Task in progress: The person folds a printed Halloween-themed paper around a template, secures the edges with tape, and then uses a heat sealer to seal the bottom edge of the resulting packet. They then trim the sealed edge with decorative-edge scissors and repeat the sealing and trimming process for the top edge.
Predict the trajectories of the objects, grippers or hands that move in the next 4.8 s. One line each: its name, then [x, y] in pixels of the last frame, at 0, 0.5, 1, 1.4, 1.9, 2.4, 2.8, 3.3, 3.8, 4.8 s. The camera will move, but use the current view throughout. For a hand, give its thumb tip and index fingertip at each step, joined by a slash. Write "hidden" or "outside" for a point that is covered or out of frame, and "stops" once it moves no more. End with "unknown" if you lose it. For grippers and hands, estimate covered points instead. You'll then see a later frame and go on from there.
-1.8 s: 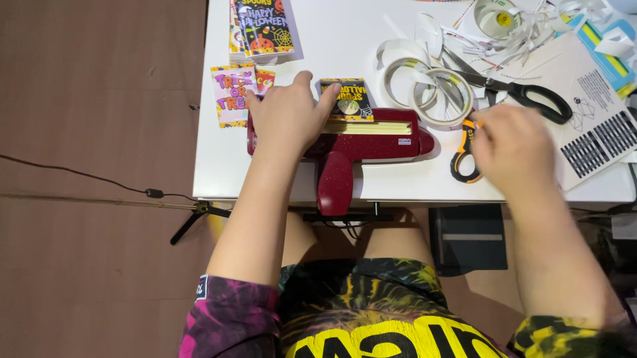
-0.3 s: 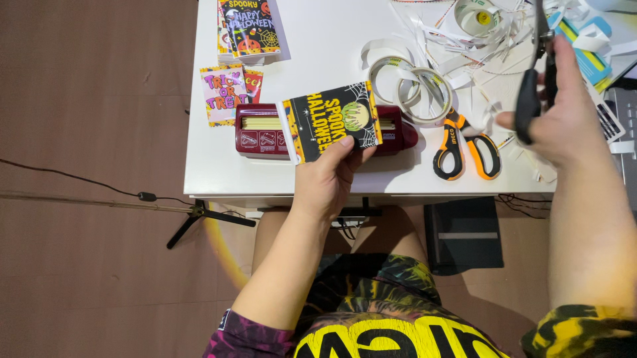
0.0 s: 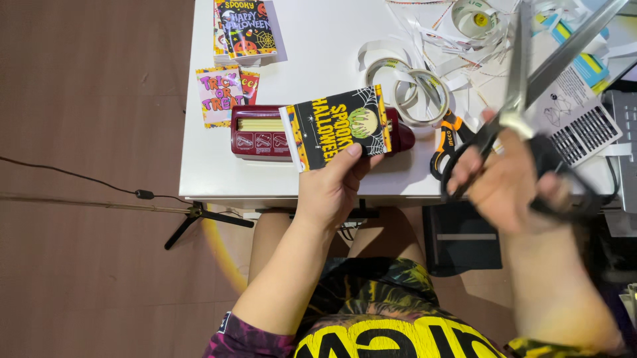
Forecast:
black Spooky Halloween paper packet: [336, 127] [348, 143] [353, 148] [356, 149] [368, 149] [391, 145] [414, 144] [448, 146] [453, 156] [445, 160]
black-handled pinking shears: [515, 121] [417, 213] [414, 215] [413, 217] [419, 214] [437, 211] [451, 206] [479, 204] [489, 196] [482, 199]
left hand: [357, 146]/[343, 117] [371, 163]/[366, 134] [374, 167]/[378, 149] [376, 171]/[382, 155] [388, 169]/[395, 155] [412, 165]/[416, 147] [432, 164]/[437, 151] [458, 161]/[457, 149] [475, 172]/[470, 161] [458, 175]/[456, 160]
right hand: [542, 180]/[482, 116] [445, 286]/[397, 200] [435, 286]/[393, 204] [422, 286]/[394, 206] [404, 270]/[412, 201] [419, 263]/[429, 200] [431, 257]/[443, 199] [469, 265]/[459, 193] [485, 261]/[461, 188] [475, 260]/[464, 189]

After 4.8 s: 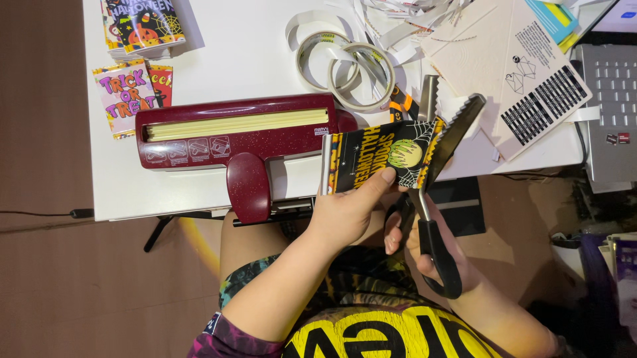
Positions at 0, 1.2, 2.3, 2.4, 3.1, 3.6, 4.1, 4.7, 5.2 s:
black Spooky Halloween paper packet: [381, 157] [381, 157] [382, 152] [383, 151] [350, 161] [317, 181] [285, 171] [303, 178] [304, 180]
black-handled pinking shears: [421, 201] [420, 198] [418, 193] [417, 192] [425, 179] [428, 165] [378, 212] [373, 233] [371, 240]
left hand: [396, 175]/[393, 156] [389, 170]/[393, 161] [411, 164]/[411, 155] [412, 163]/[409, 153] [353, 179]/[348, 178] [291, 192]/[281, 163] [265, 171]/[248, 156] [286, 171]/[272, 150] [288, 175]/[276, 155]
right hand: [418, 269]/[408, 187] [417, 260]/[401, 196] [403, 248]/[409, 182] [399, 244]/[408, 181] [498, 247]/[402, 189] [470, 230]/[406, 160] [408, 278]/[366, 204] [413, 333]/[360, 214] [410, 333]/[357, 215]

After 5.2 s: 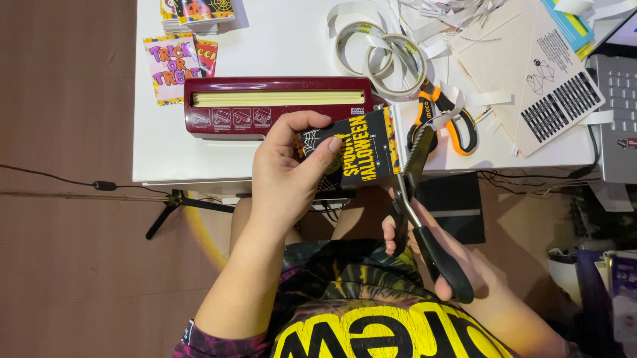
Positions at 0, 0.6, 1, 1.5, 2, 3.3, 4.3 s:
black Spooky Halloween paper packet: [350, 148] [307, 130] [244, 134] [248, 151] [291, 90] [299, 75] [297, 82]
black-handled pinking shears: [409, 209] [410, 204] [503, 85] [458, 80] [462, 86] stops
maroon paper crimper (sealer): [282, 108] [282, 108] [282, 108] [282, 108] [282, 108] [278, 109] [291, 135]
left hand: [337, 141]/[326, 124] [279, 135]/[250, 114] [216, 138]/[189, 131] [234, 149]/[192, 116] [288, 92]/[277, 0] [184, 91]/[180, 76] [269, 99]/[271, 69]
right hand: [450, 289]/[390, 191] [444, 284]/[403, 191] [483, 141]/[511, 90] [455, 129]/[470, 88] [328, 95]/[324, 78] [319, 86]/[320, 77] [363, 149]/[367, 123]

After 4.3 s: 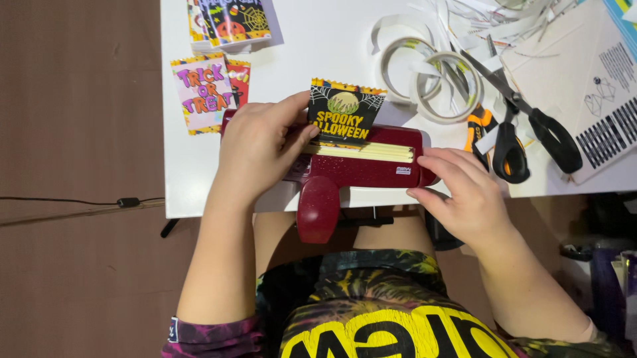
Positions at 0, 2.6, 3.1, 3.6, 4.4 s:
black Spooky Halloween paper packet: [343, 113] [362, 140] [356, 138] [340, 141] [376, 157]
maroon paper crimper (sealer): [326, 159] [340, 180] [337, 177] [323, 181] [339, 187]
left hand: [311, 132]/[315, 99] [335, 151]/[341, 128] [335, 152]/[330, 140] [325, 153]/[324, 137] [358, 157]/[351, 154]

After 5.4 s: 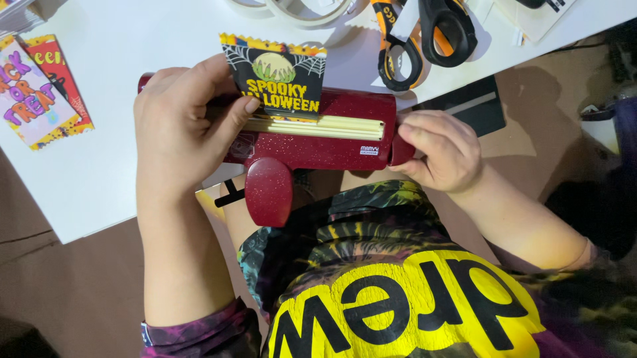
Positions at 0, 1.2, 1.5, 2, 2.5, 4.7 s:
black Spooky Halloween paper packet: [277, 80] [281, 94] [279, 89] [278, 85] [278, 81] hidden
maroon paper crimper (sealer): [274, 132] [266, 143] [265, 142] [260, 148] [261, 154] [233, 167]
left hand: [250, 94]/[243, 68] [241, 94]/[232, 91] [238, 94]/[233, 82] [236, 89]/[231, 76] [240, 86]/[235, 77] outside
right hand: [392, 171]/[401, 130] [406, 149]/[409, 116] [411, 138]/[418, 120] [417, 124]/[415, 129] [403, 142]/[405, 136] [413, 82]/[414, 56]

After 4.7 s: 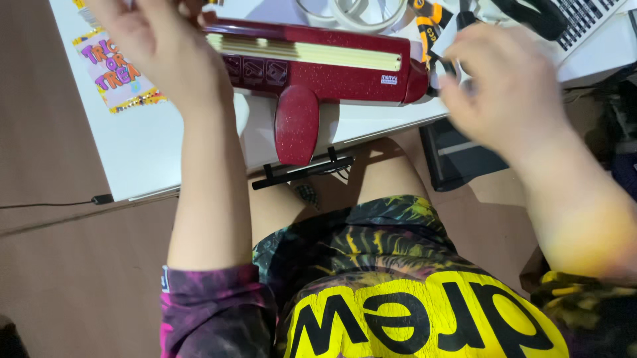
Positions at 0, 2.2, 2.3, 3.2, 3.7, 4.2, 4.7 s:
black Spooky Halloween paper packet: hidden outside [196, 211] [347, 148] [353, 146] stops
black-handled pinking shears: [493, 15] [597, 156] [565, 157] [410, 207] [415, 208] [418, 208] [416, 203]
left hand: outside [238, 283]/[260, 307] [242, 256]/[275, 207] [374, 168]/[376, 158] [381, 170]/[382, 156] [384, 168]/[384, 157] [386, 160]/[383, 158]
right hand: [448, 73]/[450, 50] [633, 258]/[631, 228] [606, 267]/[549, 189] [425, 267]/[401, 186] [431, 269]/[402, 183] [425, 262]/[403, 183] [415, 258]/[418, 186]

